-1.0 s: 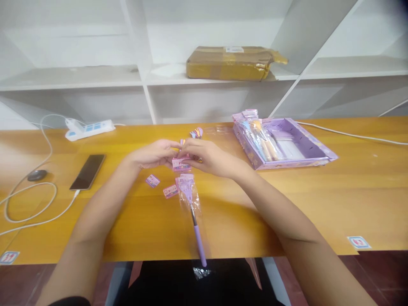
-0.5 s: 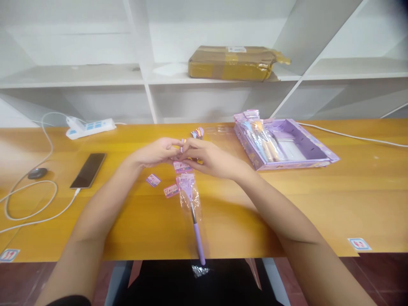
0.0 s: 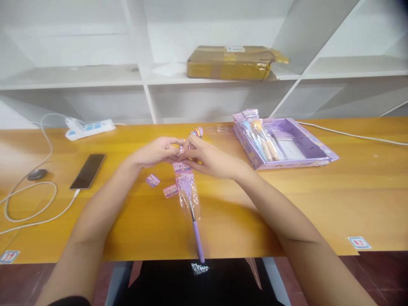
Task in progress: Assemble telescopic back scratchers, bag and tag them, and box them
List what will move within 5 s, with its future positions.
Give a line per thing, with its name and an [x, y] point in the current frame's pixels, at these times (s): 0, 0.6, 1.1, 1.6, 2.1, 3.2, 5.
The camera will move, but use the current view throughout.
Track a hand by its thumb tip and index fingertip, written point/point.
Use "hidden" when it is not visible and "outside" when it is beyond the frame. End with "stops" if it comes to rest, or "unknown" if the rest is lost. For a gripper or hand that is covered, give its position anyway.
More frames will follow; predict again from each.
purple back scratcher in clear bag: [193, 215] [193, 203] [189, 199] [190, 200] [189, 200] [191, 199] hidden
left hand: [185, 155]/[191, 148] [187, 160]/[192, 146] [188, 157]/[189, 156] [186, 160]/[188, 155] [188, 158]/[186, 156] [184, 159]/[185, 158] [171, 130]/[174, 136]
right hand: [184, 162]/[179, 165] [188, 145]/[185, 144] [189, 150]/[189, 156] [190, 154]/[187, 159] [186, 154]/[196, 156] [193, 154]/[200, 158] unknown

